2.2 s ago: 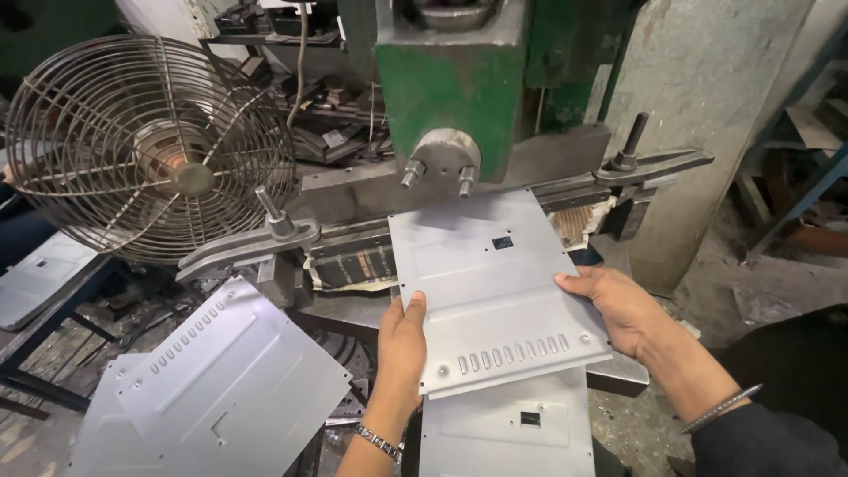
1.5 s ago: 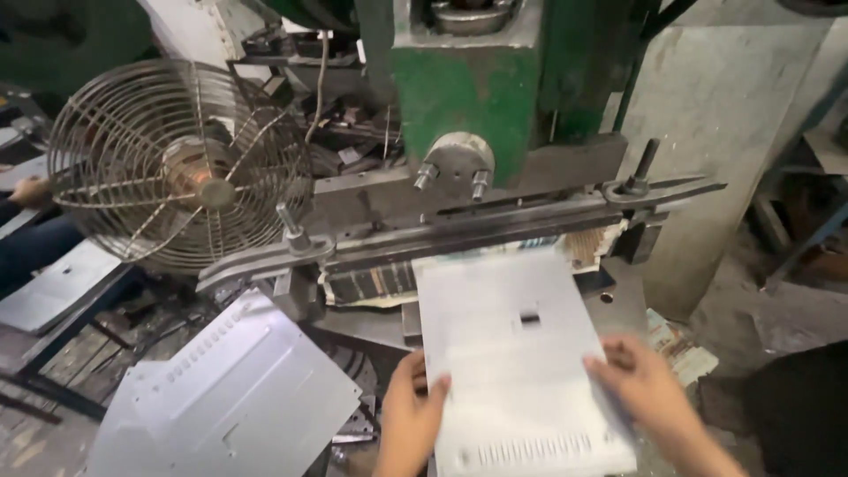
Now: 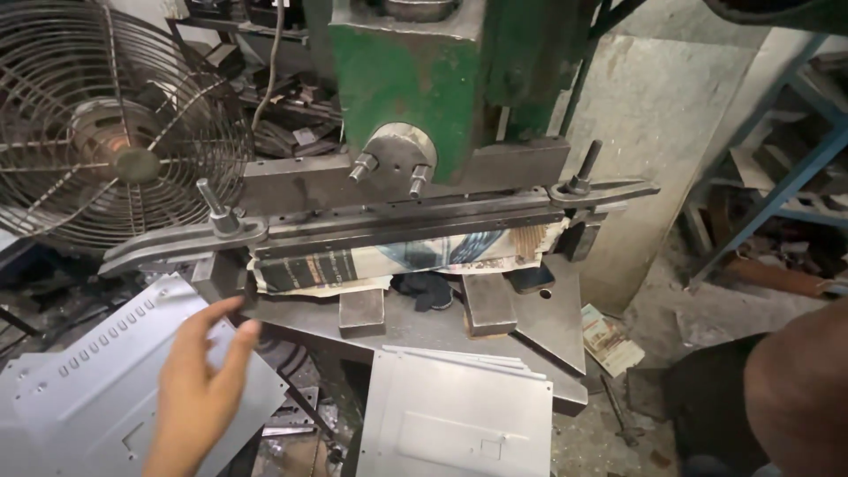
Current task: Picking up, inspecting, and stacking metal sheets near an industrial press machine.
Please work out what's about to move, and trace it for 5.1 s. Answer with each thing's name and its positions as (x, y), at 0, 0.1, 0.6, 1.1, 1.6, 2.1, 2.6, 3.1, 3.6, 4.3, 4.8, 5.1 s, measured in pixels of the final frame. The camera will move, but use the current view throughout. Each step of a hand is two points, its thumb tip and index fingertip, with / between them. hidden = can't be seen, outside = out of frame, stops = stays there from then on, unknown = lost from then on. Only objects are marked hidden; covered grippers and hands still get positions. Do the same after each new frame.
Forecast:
grey vented metal sheet: (132, 391) (135, 384) (241, 354) (340, 325) (435, 298) (434, 299) (433, 300) (422, 314) (334, 399) (429, 297) stops
left hand: (245, 335)/(225, 309) (221, 363)/(196, 338) unknown

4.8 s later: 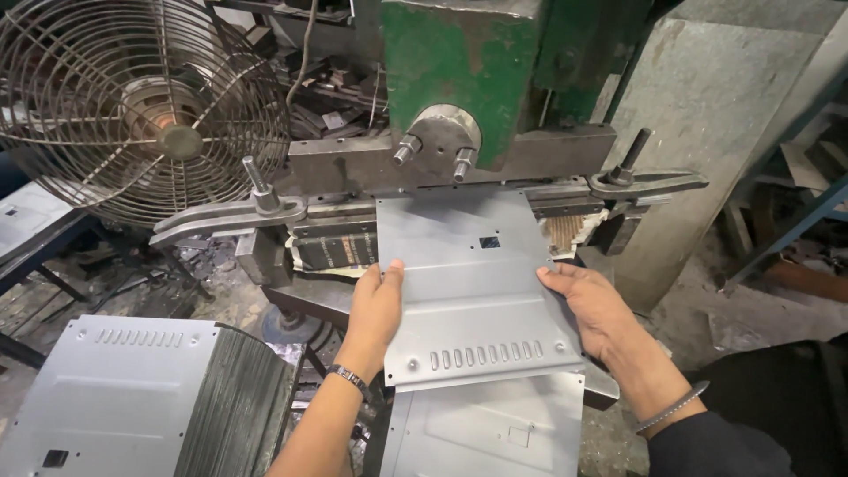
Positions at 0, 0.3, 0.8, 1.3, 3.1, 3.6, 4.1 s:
grey vented metal sheet: (473, 284) (473, 282) (477, 288) (479, 382) (480, 400) (465, 419) (465, 419)
grey vented metal sheet: (110, 400) (110, 400) (110, 400) (110, 400) (110, 400) (121, 412) (126, 417)
left hand: (398, 262)/(403, 272) (397, 261)/(402, 267) (399, 265)/(403, 271) (404, 384)/(372, 354) unknown
right hand: (542, 270)/(534, 274) (541, 271)/(533, 274) (541, 273)/(532, 277) (552, 397)/(582, 375) (550, 407)/(582, 400) (494, 404)/(503, 387) (452, 407)/(454, 398)

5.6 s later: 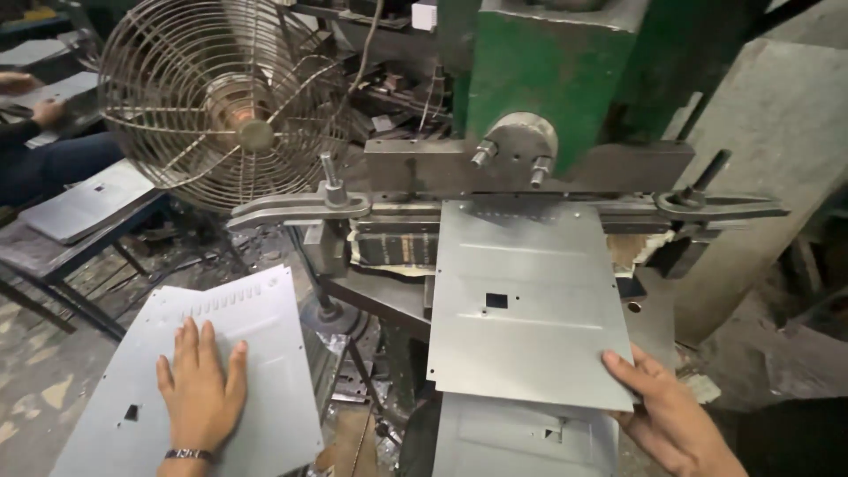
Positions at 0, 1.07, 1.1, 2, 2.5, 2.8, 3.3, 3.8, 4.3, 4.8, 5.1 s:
grey vented metal sheet: (526, 302) (525, 296) (525, 297) (530, 297) (526, 297) (532, 300) (527, 303) (546, 302) (547, 302) (532, 307) (517, 377)
grey vented metal sheet: (212, 391) (201, 398) (201, 398) (254, 390) (236, 378) (241, 370) (248, 361) stops
left hand: (245, 351)/(209, 325) (378, 322)/(373, 307) (393, 319)/(392, 308) (257, 255)/(220, 247) (296, 285)/(276, 258) (270, 287)/(250, 261) (374, 296)/(380, 289) (475, 291)/(496, 289) (474, 290)/(494, 288) (470, 318)/(471, 311) (481, 253)/(463, 301)
right hand: (612, 356)/(592, 347) (611, 335)/(590, 329) (610, 335)/(589, 328) (617, 335)/(596, 332) (617, 337)/(597, 333) (619, 339)/(599, 335) (614, 342)/(593, 338) (635, 337)/(610, 334) (633, 335)/(613, 336) (610, 369)/(594, 361) (671, 360)/(620, 365)

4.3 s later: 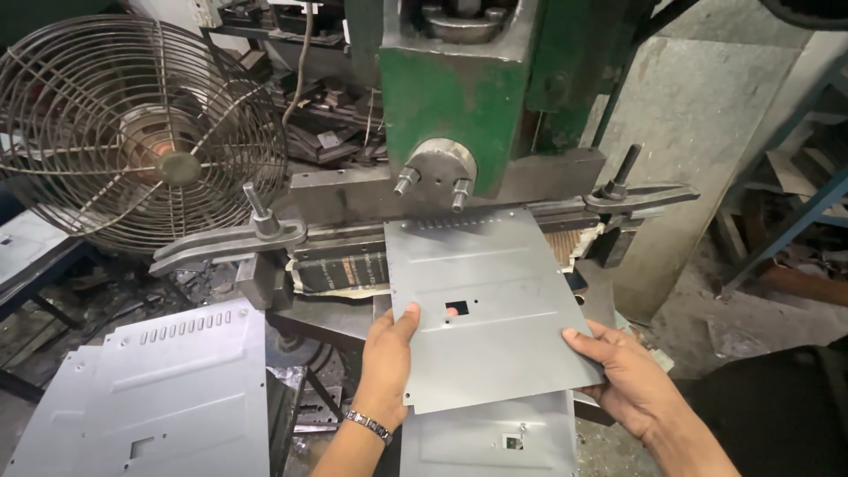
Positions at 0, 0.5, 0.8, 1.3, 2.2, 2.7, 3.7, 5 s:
grey vented metal sheet: (488, 307) (479, 314) (466, 388) (472, 337) (483, 310) (480, 305) (485, 309) (486, 449)
left hand: (414, 305)/(435, 300) (419, 331)/(421, 323) (416, 267)/(407, 316) (427, 284)/(380, 250) (412, 289)/(399, 287) (414, 286)/(413, 286) (416, 289)/(416, 287) (414, 429)/(419, 443)
right hand: (570, 329)/(554, 332) (556, 364)/(542, 357) (610, 347)/(567, 358) (527, 331)/(514, 325) (543, 293)/(532, 294) (538, 293)/(529, 298) (540, 294)/(529, 297) (567, 421)/(559, 428)

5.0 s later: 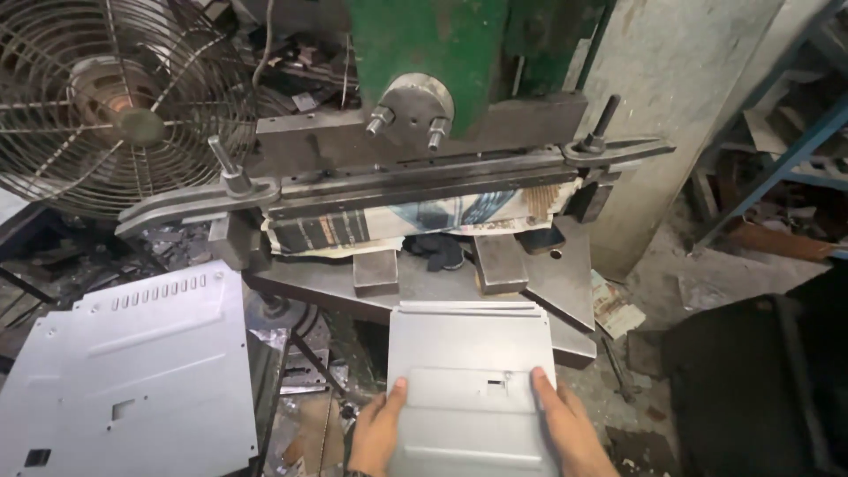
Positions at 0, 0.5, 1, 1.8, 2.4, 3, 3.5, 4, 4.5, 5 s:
grey vented metal sheet: (159, 378) (159, 378) (159, 378) hidden hidden (454, 259) (457, 263) (450, 262) (370, 355) (456, 268)
right hand: (548, 369)/(541, 377) (532, 362)/(531, 382) (531, 356)/(534, 370) (599, 351)/(594, 355) (495, 346)/(465, 358) (513, 236)/(513, 246) (512, 239)/(518, 248) (516, 256)/(504, 261) (469, 326)/(448, 342) (530, 257)/(513, 264)

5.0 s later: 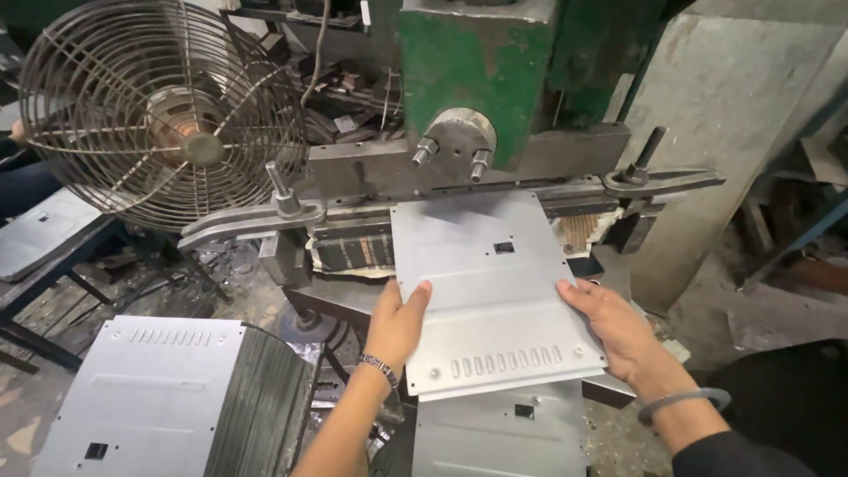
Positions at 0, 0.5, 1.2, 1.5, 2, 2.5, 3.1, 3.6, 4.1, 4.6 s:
grey vented metal sheet: (490, 291) (494, 280) (489, 298) (499, 397) (494, 414) (471, 402) stops
grey vented metal sheet: (146, 401) (146, 401) (146, 401) (146, 401) (146, 401) (146, 401) (103, 429) (102, 432) (348, 367) (487, 304)
left hand: (425, 284)/(417, 280) (426, 271)/(430, 268) (425, 310)/(419, 290) (433, 391)/(402, 361) (410, 378)/(392, 367) (75, 393)/(33, 406) (48, 444)/outside (234, 425)/(164, 444) (309, 376)/(318, 361) (413, 286)/(420, 275)
right hand: (562, 284)/(544, 290) (563, 277)/(548, 285) (566, 313)/(559, 304) (571, 407)/(607, 393) (562, 390)/(587, 388) (503, 372)/(502, 361) (342, 464)/(335, 460) (279, 415)/(269, 412) (460, 375)/(450, 360) (554, 299)/(549, 307)

